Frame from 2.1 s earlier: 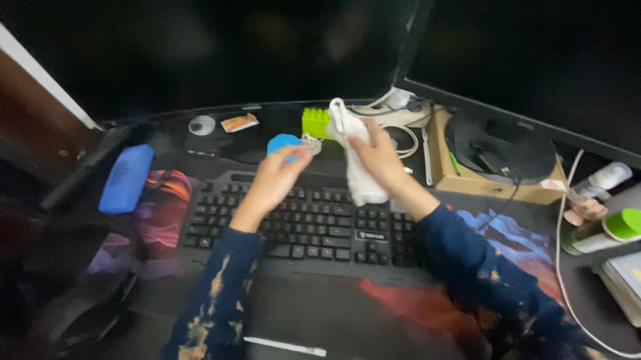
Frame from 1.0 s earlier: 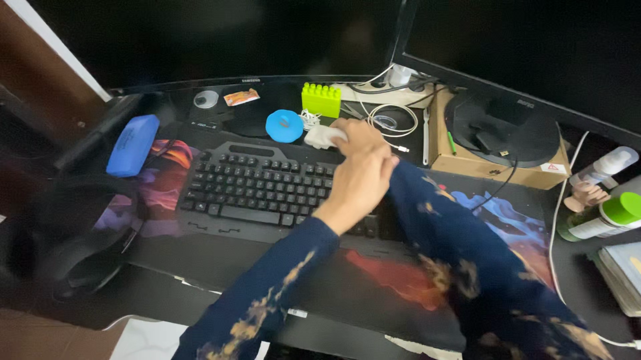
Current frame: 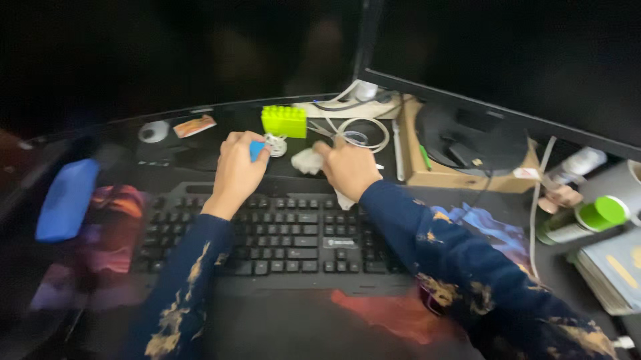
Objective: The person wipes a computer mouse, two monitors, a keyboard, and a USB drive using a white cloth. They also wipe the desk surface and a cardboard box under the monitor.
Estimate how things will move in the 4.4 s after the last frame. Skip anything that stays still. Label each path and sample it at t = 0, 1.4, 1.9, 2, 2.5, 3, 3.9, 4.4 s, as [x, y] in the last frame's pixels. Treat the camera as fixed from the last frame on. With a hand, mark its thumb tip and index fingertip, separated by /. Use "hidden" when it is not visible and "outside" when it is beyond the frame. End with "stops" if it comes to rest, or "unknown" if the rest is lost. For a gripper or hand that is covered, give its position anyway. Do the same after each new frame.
white cloth: [316, 163] [394, 208] [406, 217] [406, 215] [481, 201] [508, 210] [422, 197] [419, 194]
small square black device: [464, 155] [464, 155] [464, 155] [464, 155] [454, 142] [453, 144] [406, 189] [406, 196]
left hand: [267, 149]/[262, 141] [380, 194]/[375, 186] [374, 191]/[378, 174] [383, 183]/[389, 168] [442, 136]/[447, 125] [454, 158]/[435, 134] [423, 198]/[417, 160] [399, 212]/[394, 176]
right hand: [326, 166]/[319, 151] [415, 200]/[407, 178] [418, 187]/[382, 189] [405, 198]/[384, 186] [480, 193]/[482, 174] [514, 202]/[523, 181] [418, 191]/[430, 155] [431, 153]/[415, 151]

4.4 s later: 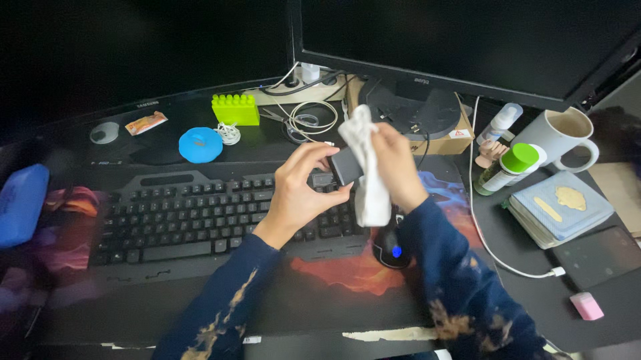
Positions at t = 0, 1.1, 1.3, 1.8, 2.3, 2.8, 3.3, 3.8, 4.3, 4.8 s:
white cloth: [369, 168] [333, 179] [335, 182] [353, 189] [361, 173] [356, 184] [346, 191] [358, 185] [360, 188] [417, 168]
small square black device: [345, 166] [313, 181] [315, 184] [335, 187] [334, 174] [331, 171] [328, 166] [329, 163] [339, 175] [339, 180]
left hand: [346, 184]/[335, 150] [334, 188]/[324, 157] [333, 190]/[325, 154] [333, 199]/[334, 174] [333, 191]/[323, 163] [332, 191]/[317, 158] [326, 186]/[320, 156] [316, 162]/[329, 168] [329, 171]/[338, 160] [332, 176]/[334, 165]
right hand: [375, 128]/[362, 128] [330, 171]/[344, 146] [325, 183]/[344, 138] [357, 155]/[346, 154] [374, 144]/[364, 135] [368, 140]/[350, 138] [340, 157]/[335, 145] [375, 145]/[358, 132] [372, 142]/[349, 139] [425, 131]/[421, 126]

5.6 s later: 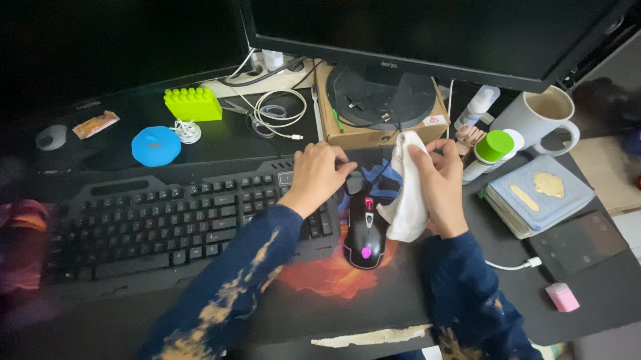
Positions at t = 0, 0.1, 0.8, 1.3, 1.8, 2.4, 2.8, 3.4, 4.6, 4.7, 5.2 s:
white cloth: [409, 188] [407, 187] [397, 190] [406, 176] [357, 176] [356, 184] [386, 175] [392, 179] [383, 185] [376, 189] [370, 196]
oblong black USB adapter: [358, 109] [358, 109] [345, 96] [353, 111] [350, 129] [347, 155] [344, 175] [353, 171] [346, 163] stops
left hand: [354, 165]/[343, 163] [351, 158]/[340, 158] [359, 107]/[339, 85] [354, 132]/[346, 98] [356, 189]/[350, 147] [347, 195]/[342, 154] [348, 188]/[340, 155] [357, 189]/[348, 150] [353, 184]/[339, 142] [352, 184]/[338, 141] [348, 198]/[341, 155]
right hand: [414, 149]/[425, 149] [416, 151]/[426, 149] [406, 155]/[414, 153] [419, 146]/[423, 136] [351, 172]/[363, 155] [357, 173]/[368, 155] [403, 138]/[394, 140] [407, 139]/[395, 132] [388, 149]/[391, 142] [378, 160]/[384, 147] [356, 176]/[360, 165]

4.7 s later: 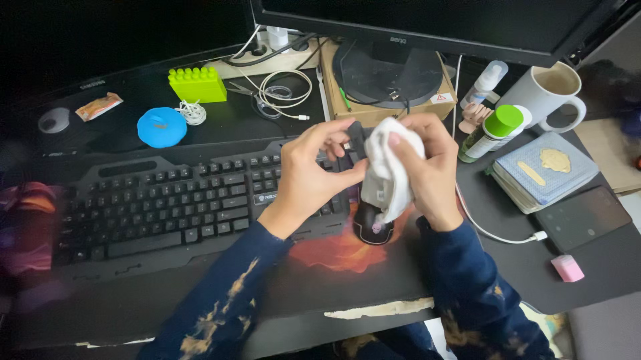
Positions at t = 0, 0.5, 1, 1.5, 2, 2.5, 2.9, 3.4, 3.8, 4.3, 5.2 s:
white cloth: [389, 168] [382, 175] [377, 177] [377, 173] [439, 152] [426, 170] [413, 168] [412, 169] [416, 158] [360, 162] [370, 168]
oblong black USB adapter: [357, 142] [356, 138] [361, 142] [365, 145] [369, 147] [384, 156] stops
tiny USB dongle: [393, 95] [393, 95] [393, 95] [393, 95] [393, 95] [393, 95] [393, 95] [397, 93] [378, 69] hidden hidden
left hand: [365, 163]/[352, 119] [360, 178]/[355, 132] [358, 175]/[356, 134] [363, 176]/[359, 131] [379, 158]/[365, 136] [401, 164]/[384, 152] [383, 76]/[379, 75] [398, 97]/[391, 89] [373, 65]/[374, 70] [332, 136]/[348, 140] [349, 162]/[340, 144]
right hand: [390, 139]/[396, 126] [368, 155]/[372, 145] [373, 148]/[375, 142] [368, 151]/[378, 142] [443, 116]/[452, 113] [429, 134]/[438, 132] [415, 134]/[424, 133] [413, 137]/[421, 134] [422, 124]/[425, 125] [358, 138]/[363, 131] [359, 143]/[374, 131]

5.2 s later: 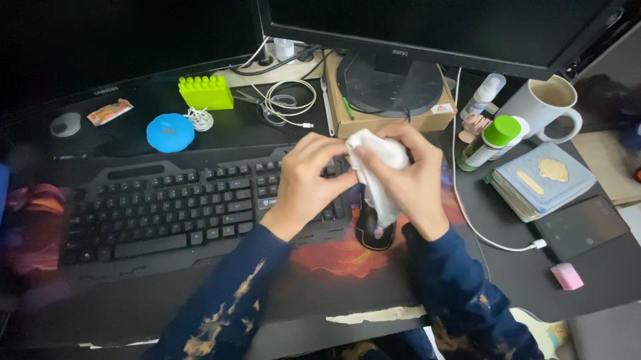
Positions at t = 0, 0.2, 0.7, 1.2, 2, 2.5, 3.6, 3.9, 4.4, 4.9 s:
white cloth: [375, 174] [380, 176] [427, 189] [414, 195] [415, 90] [413, 86] [339, 71] [348, 75] [382, 87] [394, 90]
tiny USB dongle: hidden [353, 158] [360, 164] [375, 160] [361, 160] stops
left hand: [354, 168]/[346, 150] [359, 165]/[351, 150] [364, 171]/[358, 164] [378, 155]/[374, 145] [374, 132]/[366, 123] [346, 124]/[346, 125] [340, 129]/[338, 127] stops
right hand: [364, 150]/[379, 138] [375, 145]/[383, 138] [422, 155]/[434, 146] [412, 201]/[411, 171] [413, 92]/[419, 76] [408, 89]/[410, 69] [357, 86]/[338, 71] [362, 94]/[343, 79] [404, 92]/[378, 87] [356, 75]/[354, 72]

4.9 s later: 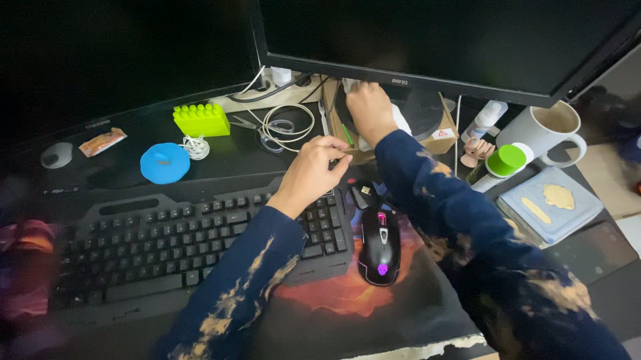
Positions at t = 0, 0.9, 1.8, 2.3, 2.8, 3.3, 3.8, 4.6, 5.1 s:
white cloth: [397, 118] [413, 122] [389, 115] [388, 143] [464, 193] [454, 256] [455, 266] stops
small square black device: [365, 194] [365, 194] [365, 194] [365, 194] [365, 194] [374, 200] [374, 200] [363, 197] [362, 158]
oblong black USB adapter: [406, 201] [406, 201] [406, 201] [406, 201] [406, 201] [406, 201] [412, 205] [408, 124] hidden
tiny USB dongle: [366, 190] [366, 190] [366, 190] [366, 190] [366, 190] [369, 192] [373, 193] [362, 191] [361, 151]
left hand: [349, 159]/[347, 156] [350, 159]/[350, 155] [357, 162]/[356, 159] [359, 154]/[357, 149] [369, 167]/[365, 162] [366, 209]/[381, 183] [366, 212]/[375, 183] [358, 211]/[357, 187] [362, 176]/[357, 143]
right hand: [359, 104]/[357, 100] [421, 122]/[418, 109] [395, 124]/[378, 109] [399, 146]/[377, 141] [456, 163]/[445, 147] [429, 216]/[428, 199] [412, 215]/[409, 205] [404, 119]/[405, 115] [389, 154]/[376, 128]

